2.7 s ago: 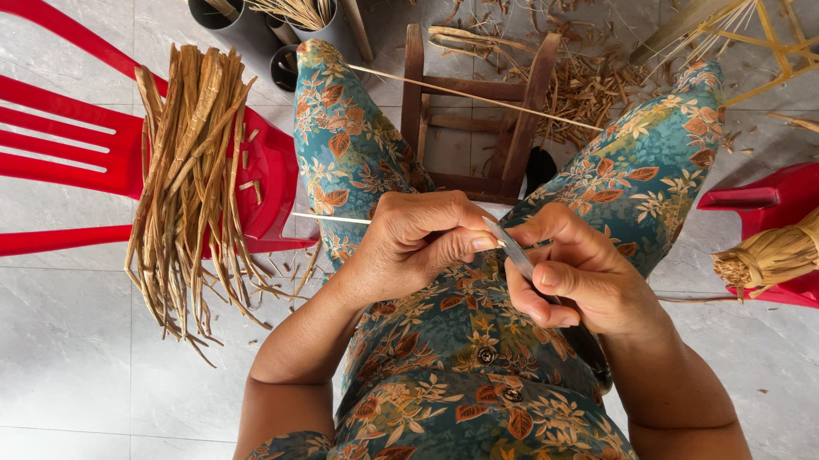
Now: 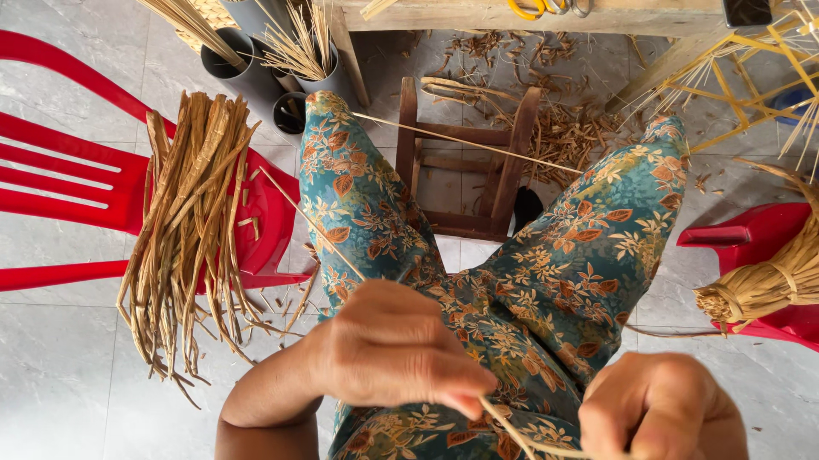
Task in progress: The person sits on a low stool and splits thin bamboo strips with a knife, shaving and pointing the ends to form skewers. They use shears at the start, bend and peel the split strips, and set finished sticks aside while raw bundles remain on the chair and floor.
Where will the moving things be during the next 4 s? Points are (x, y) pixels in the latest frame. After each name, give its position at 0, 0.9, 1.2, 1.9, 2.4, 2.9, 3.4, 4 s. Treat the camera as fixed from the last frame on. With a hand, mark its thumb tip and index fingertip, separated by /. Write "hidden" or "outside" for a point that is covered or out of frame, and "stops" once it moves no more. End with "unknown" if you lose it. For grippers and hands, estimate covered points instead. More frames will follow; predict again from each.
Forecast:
black-handled knife: hidden (710, 257) (598, 290) (581, 270) (571, 257) (586, 239) (525, 238) (568, 219)
thin split bamboo strip: (442, 355) (462, 227) (476, 229) (478, 233) (506, 226) (475, 191) (495, 192) (496, 163)
left hand: (472, 422)/(481, 382) (451, 233)/(453, 221) (467, 232)/(465, 223) (469, 236)/(468, 226) (430, 207)/(429, 202) (449, 188)/(451, 185) (469, 195)/(468, 186) (463, 160)/(461, 157)
right hand: outside (775, 234)/(738, 201) (616, 309)/(599, 225) (544, 294)/(522, 227) (595, 254)/(560, 211) (608, 207)/(582, 167) (524, 222)/(505, 183) (579, 189)/(553, 158)

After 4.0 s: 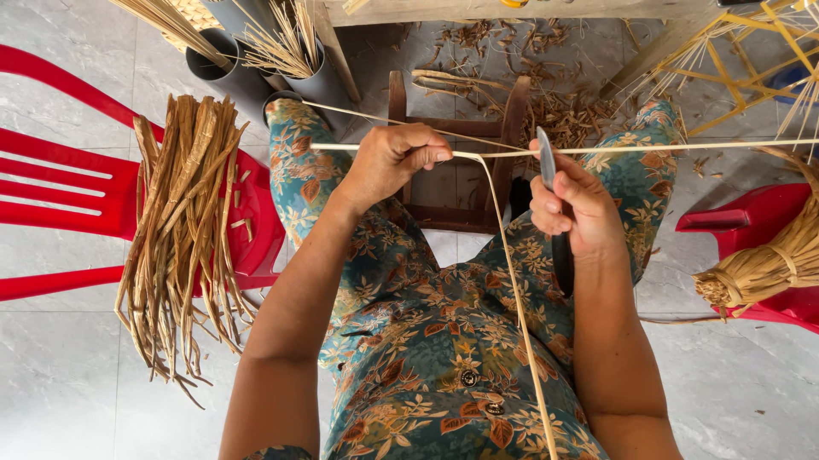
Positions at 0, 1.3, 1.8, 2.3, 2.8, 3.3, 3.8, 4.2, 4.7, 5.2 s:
black-handled knife: (555, 210) (527, 186) (529, 188) (514, 184) (524, 178) (495, 179) (514, 177) (503, 178) hidden hidden
thin split bamboo strip: (481, 156) (476, 137) (468, 133) (493, 138) (468, 128) (471, 134) (464, 129) (491, 124) (400, 168) (423, 195)
left hand: (448, 154)/(447, 151) (443, 130)/(457, 128) (450, 134)/(456, 130) (447, 140)/(447, 138) (456, 128)/(457, 125) (452, 135)/(456, 131) (456, 128)/(459, 126) (454, 125)/(456, 116) (431, 103)/(458, 127) (455, 134)/(465, 145)
right hand: (566, 179)/(539, 148) (527, 154)/(508, 133) (525, 156)/(507, 127) (506, 157)/(489, 132) (518, 141)/(503, 121) (484, 155)/(470, 132) (503, 142)/(490, 123) (484, 143)/(476, 119) (503, 110)/(503, 73) (499, 115)/(497, 79)

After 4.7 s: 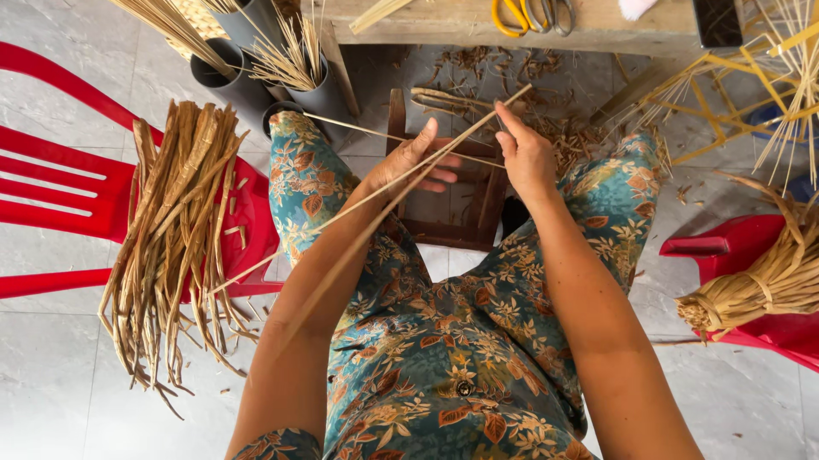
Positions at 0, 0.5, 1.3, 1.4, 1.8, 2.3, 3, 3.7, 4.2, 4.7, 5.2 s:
black-handled knife: hidden hidden (602, 123) (583, 134) (525, 140) (576, 116) (536, 132) (548, 139) (493, 185) (547, 162) (616, 122)
thin split bamboo strip: (397, 184) (418, 212) (385, 216) (389, 211) (440, 188) (490, 141) (460, 121) (426, 51) (473, 109) (433, 132) (460, 144)
thin bamboo strip: (402, 139) (402, 139) (402, 139) (402, 139) (402, 139) (402, 139) (402, 139) (402, 139) (441, 124) (502, 94) (519, 44)
left hand: (430, 124)/(454, 147) (452, 154)/(461, 165) (418, 186)/(431, 196) (422, 176)/(435, 182) (466, 169)/(477, 160) (447, 181)/(459, 182) (443, 147)/(456, 147) (420, 56)/(430, 47) (408, 114)/(419, 110) (392, 127)/(403, 125) (422, 110)/(423, 120)
right hand: (498, 133)/(499, 99) (494, 138)/(494, 105) (613, 72)/(613, 60) (590, 80)/(579, 81) (510, 107)/(502, 112) (568, 77)/(557, 76) (519, 93)/(506, 97) (528, 101)/(515, 106) (465, 175)/(469, 170) (510, 160)/(513, 160) (583, 122)/(592, 115)

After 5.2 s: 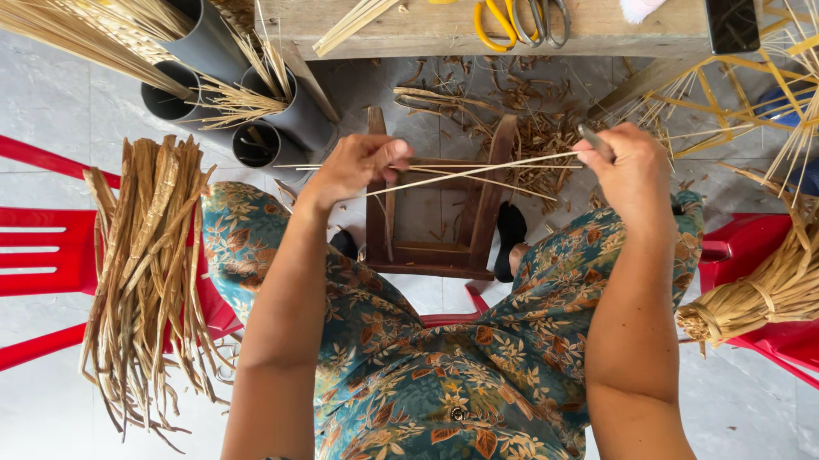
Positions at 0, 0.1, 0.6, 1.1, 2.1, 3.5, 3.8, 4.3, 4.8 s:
black-handled knife: (614, 156) (618, 149) (623, 223) (478, 283) (520, 287) (497, 383) (505, 349) (497, 348) (477, 452)
thin bamboo strip: (499, 166) (503, 158) (406, 140) (435, 185) (471, 230) outside outside (320, 450) outside
left hand: (401, 148)/(404, 153) (396, 182)/(403, 181) (377, 193)/(388, 190) (424, 219)/(436, 216) (460, 269)/(461, 268) (447, 408)/(450, 375) (450, 386)/(460, 367) (439, 374)/(442, 359) (430, 392)/(428, 387)
right hand: (579, 154)/(589, 146) (587, 149)/(590, 137) (594, 184)/(598, 162) (439, 268)/(442, 267) (490, 263)/(494, 260) (431, 360)/(440, 358) (487, 322)/(463, 300) (525, 338)/(463, 300) (507, 451)/(463, 357)

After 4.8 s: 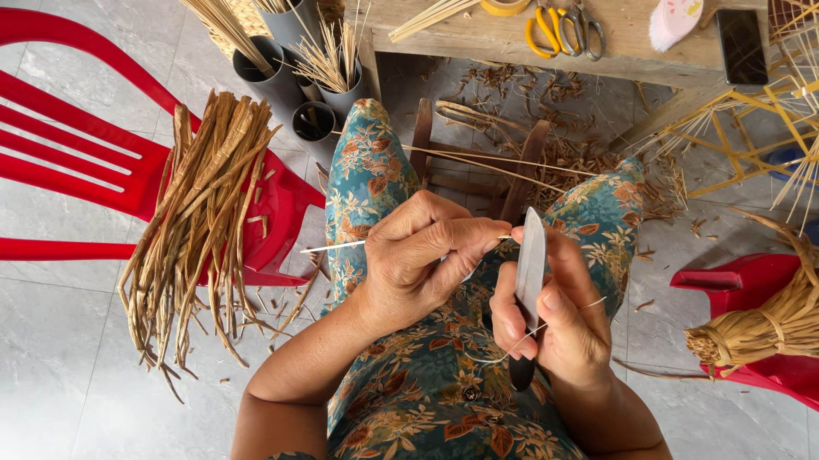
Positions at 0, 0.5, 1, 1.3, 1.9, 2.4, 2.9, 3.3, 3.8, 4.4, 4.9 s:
black-handled knife: (527, 300) (519, 302) (517, 304) (518, 303) (519, 292) (509, 278) (498, 272) (490, 274) (425, 282) (478, 256) (448, 277)
thin bamboo strip: (409, 241) (409, 242) (409, 236) (408, 231) (409, 232) (418, 232) (435, 226) (431, 216) (437, 177) (500, 148) (464, 120)
left hand: (492, 247)/(498, 225) (491, 249)/(497, 230) (491, 247)/(496, 228) (492, 249)/(498, 230) (495, 241)/(500, 221) (485, 223)/(489, 205) (468, 227)/(473, 199) (495, 197)/(488, 175) (556, 31)/outside (500, 146)/(505, 148) unknown
right hand: (558, 290)/(521, 226) (548, 290)/(517, 228) (548, 294)/(520, 226) (549, 290)/(517, 226) (545, 273)/(519, 219) (531, 248)/(508, 200) (509, 235)/(490, 197) (500, 221)/(478, 194) (412, 246)/(404, 242) (472, 199)/(457, 195) (431, 243)/(425, 241)

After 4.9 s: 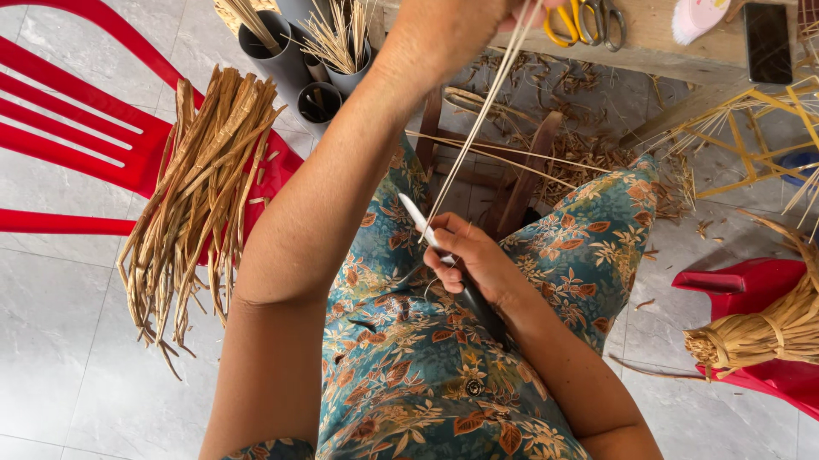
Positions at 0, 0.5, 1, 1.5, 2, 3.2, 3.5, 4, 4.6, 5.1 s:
black-handled knife: (453, 268) (536, 235) (523, 201) (599, 200) (566, 202) (527, 217) (565, 213) (626, 210) (606, 204) (602, 231)
thin bamboo strip: (479, 107) (448, 82) (491, 93) (622, 147) (583, 137) (441, 86) (415, 86) (387, 127) (408, 186) (434, 227)
thin bamboo sliver: hidden hidden (440, 121) (391, 121) (436, 167) (460, 170) stops
right hand: (438, 233)/(432, 231) (532, 198)/(519, 197) (502, 181)/(498, 182) (597, 173)/(593, 171) (559, 176)/(556, 171) (505, 205)/(501, 206) (551, 190)/(545, 190) (635, 181)/(626, 185) (585, 178)/(571, 183) (655, 215)/(592, 169)

